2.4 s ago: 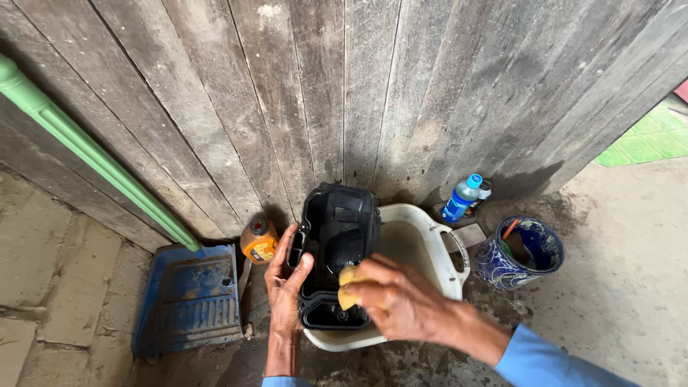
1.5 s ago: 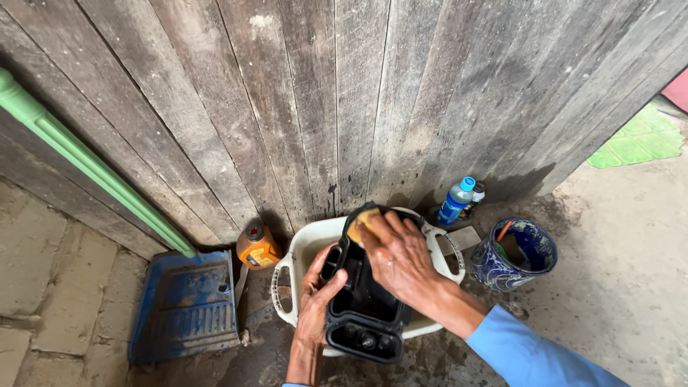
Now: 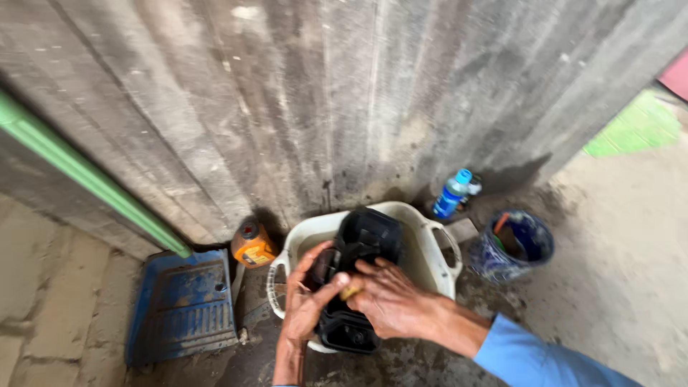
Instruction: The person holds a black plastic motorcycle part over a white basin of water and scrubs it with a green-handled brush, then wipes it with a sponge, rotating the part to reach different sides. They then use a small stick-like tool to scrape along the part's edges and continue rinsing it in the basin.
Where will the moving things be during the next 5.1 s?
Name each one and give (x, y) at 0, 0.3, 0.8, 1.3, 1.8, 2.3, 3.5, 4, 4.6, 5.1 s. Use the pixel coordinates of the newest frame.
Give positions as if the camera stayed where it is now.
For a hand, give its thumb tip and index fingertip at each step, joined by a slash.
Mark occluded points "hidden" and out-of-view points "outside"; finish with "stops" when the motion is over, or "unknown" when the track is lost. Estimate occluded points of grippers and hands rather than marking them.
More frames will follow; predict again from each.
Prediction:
black plastic motorcycle part: (357, 279) (341, 276) (339, 273) (340, 280) (332, 288) (333, 290) (326, 244) (320, 234) (344, 252) (313, 272)
yellow sponge: (349, 290) (440, 233) (404, 260) (403, 270) (403, 270) (403, 270) (403, 270) (403, 270) hidden hidden
left hand: (346, 277)/(333, 243) (328, 273)/(312, 241) (330, 271)/(314, 239) (349, 280)/(322, 250) (339, 283)/(312, 261) (340, 289)/(313, 264) (327, 278)/(311, 236) (323, 269)/(286, 216) (284, 260)/(305, 262) (280, 266)/(290, 260)
right hand: (366, 312)/(355, 305) (434, 232)/(423, 225) (400, 251)/(406, 235) (366, 265)/(366, 273) (357, 288)/(354, 297) (345, 296)/(348, 301) (334, 267)/(335, 260) (339, 245)/(338, 243) (376, 267)/(377, 242) (363, 295)/(370, 257)

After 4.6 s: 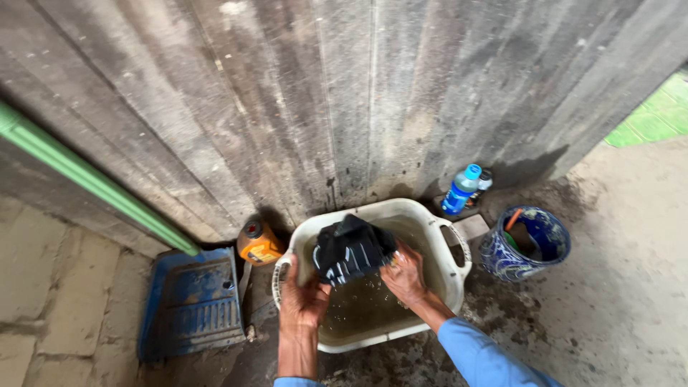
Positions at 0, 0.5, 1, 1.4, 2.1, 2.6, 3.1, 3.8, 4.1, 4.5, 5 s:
black plastic motorcycle part: (353, 249) (321, 269) (331, 279) (354, 274) (366, 280) (347, 268) (339, 265) (343, 266) (345, 265) (348, 253) (352, 264)
yellow sponge: hidden hidden (404, 270) (364, 247) (354, 233) (369, 254) (373, 273) (379, 264) (396, 258) (400, 236) (390, 285)
left hand: (292, 258)/(314, 259) (287, 264)/(297, 257) (294, 262)/(306, 259) (309, 260)/(328, 258) (331, 258)/(344, 262) (316, 252)/(321, 252) (316, 248)/(319, 249) (314, 248)/(326, 249) (313, 249)/(326, 247) (315, 245)/(322, 239) (328, 252)/(328, 251)
right hand: (385, 263)/(386, 238) (372, 292)/(379, 254) (400, 260)/(399, 261) (357, 247)/(354, 231) (349, 212)/(357, 216) (374, 267)/(369, 238) (382, 284)/(367, 271) (385, 270)/(384, 244) (407, 265)/(404, 239) (402, 247)/(394, 223) (391, 292)/(386, 283)

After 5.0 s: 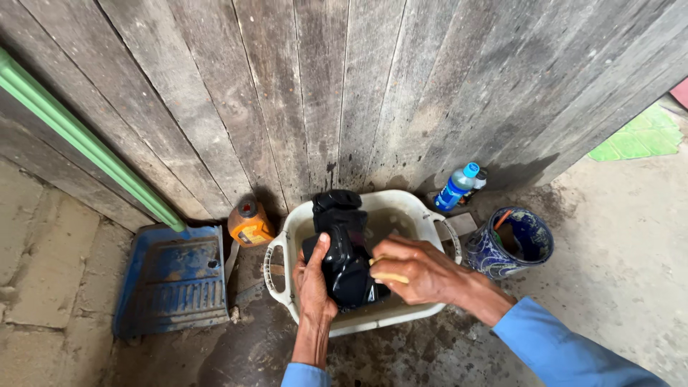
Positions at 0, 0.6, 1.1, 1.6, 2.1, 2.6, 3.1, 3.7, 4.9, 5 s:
black plastic motorcycle part: (344, 252) (339, 251) (346, 266) (337, 254) (326, 252) (334, 252) (319, 245) (340, 246) (356, 248) (357, 250)
yellow sponge: (387, 273) hidden hidden (516, 241) stops
orange toothbrush: (502, 219) (502, 219) (509, 212) (515, 206) (392, 249) (404, 249) (412, 248) (392, 257) stops
left hand: (321, 238)/(320, 237) (305, 236)/(314, 228) (304, 254)/(307, 250) (300, 234)/(319, 232) (281, 232)/(304, 226) (295, 231)/(315, 226) (293, 228)/(294, 225) (323, 235)/(321, 227) (348, 236)/(345, 238) (353, 240)/(351, 245)
right hand: (383, 281)/(379, 272) (498, 213)/(506, 201) (491, 231)/(494, 232) (533, 221)/(543, 197) (424, 251)/(425, 257) (425, 250)/(435, 254) (435, 248)/(437, 253) (421, 254)/(429, 255) (418, 254)/(421, 245) (424, 248)/(424, 242)

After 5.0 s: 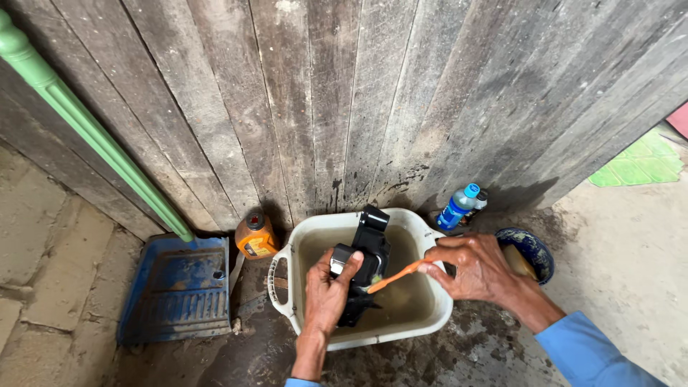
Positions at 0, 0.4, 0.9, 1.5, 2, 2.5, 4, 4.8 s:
black plastic motorcycle part: (362, 266) (363, 277) (352, 271) (335, 265) (336, 267) (337, 273) (343, 276) (358, 289)
orange toothbrush: (399, 275) (403, 276) (399, 260) (415, 246) (414, 241) (424, 232) (403, 245) (388, 257)
left hand: (359, 255)/(357, 260) (361, 263)/(357, 269) (338, 261)/(343, 261) (287, 260)/(304, 252) (281, 262)/(298, 252) (281, 268)/(295, 256) (291, 265)/(307, 258) (308, 270)/(321, 264)
right hand: (428, 266)/(428, 260) (427, 269)/(428, 266) (425, 266)/(437, 273) (433, 251)/(438, 260) (431, 247)/(432, 248) (446, 239)/(449, 242) (424, 253)/(437, 262) (412, 263)/(425, 268)

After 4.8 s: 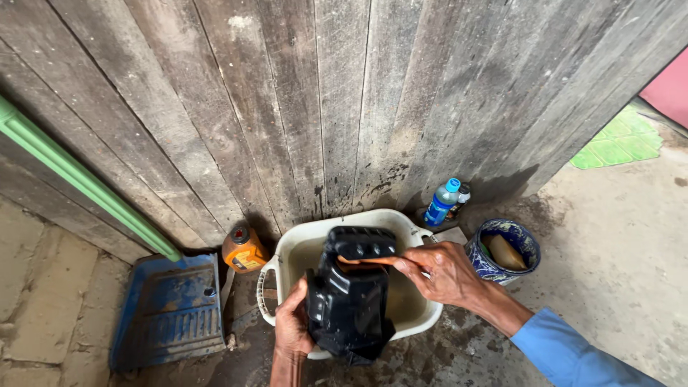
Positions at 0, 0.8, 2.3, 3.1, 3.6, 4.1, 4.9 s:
black plastic motorcycle part: (350, 293) (317, 271) (317, 279) (325, 295) (329, 296) (327, 295) (320, 298)
orange toothbrush: (372, 260) (394, 263) (528, 239) (510, 271) stops
left hand: (298, 279)/(312, 272) (268, 270)/(293, 264) (279, 264)/(297, 256) (301, 275)/(298, 282) (309, 276)/(298, 285) (306, 279)/(301, 285) (296, 277)/(308, 277)
right hand: (398, 263)/(412, 267) (419, 263)/(430, 267) (536, 241)/(558, 244) (376, 261)/(365, 275) (380, 268)/(381, 272) (365, 268)/(363, 283) (385, 261)/(391, 259)

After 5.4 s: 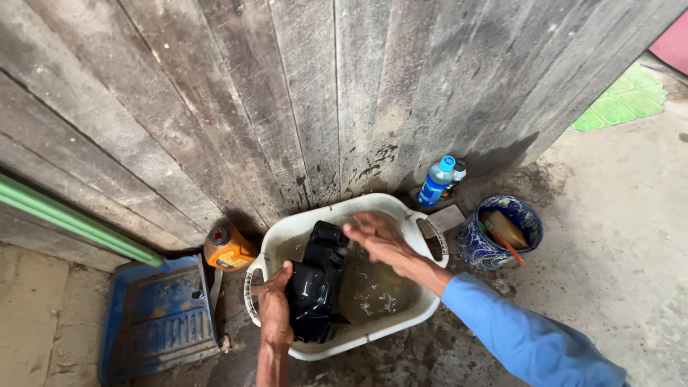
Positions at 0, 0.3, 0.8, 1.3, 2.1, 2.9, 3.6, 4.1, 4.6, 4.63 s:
black plastic motorcycle part: (317, 283) (324, 278) (334, 271) (337, 270) (337, 272) (313, 277) (306, 270) (303, 271) (320, 264) (321, 264)
left hand: (285, 264)/(295, 262) (280, 260)/(294, 255) (278, 266)/(284, 256) (278, 260)/(297, 262) (291, 260)/(295, 263) (297, 270)/(283, 264) (282, 269)/(275, 258) (281, 272)/(269, 264) (280, 269)/(299, 254) (280, 268)/(301, 254)
right hand: (348, 229)/(356, 217) (350, 230)/(343, 237) (341, 260)/(365, 204) (356, 263)/(367, 202) (350, 258)/(362, 209) (366, 240)/(356, 251) (379, 261)/(378, 275) (359, 241)/(356, 258) (343, 261)/(348, 266) (344, 261)/(352, 267)

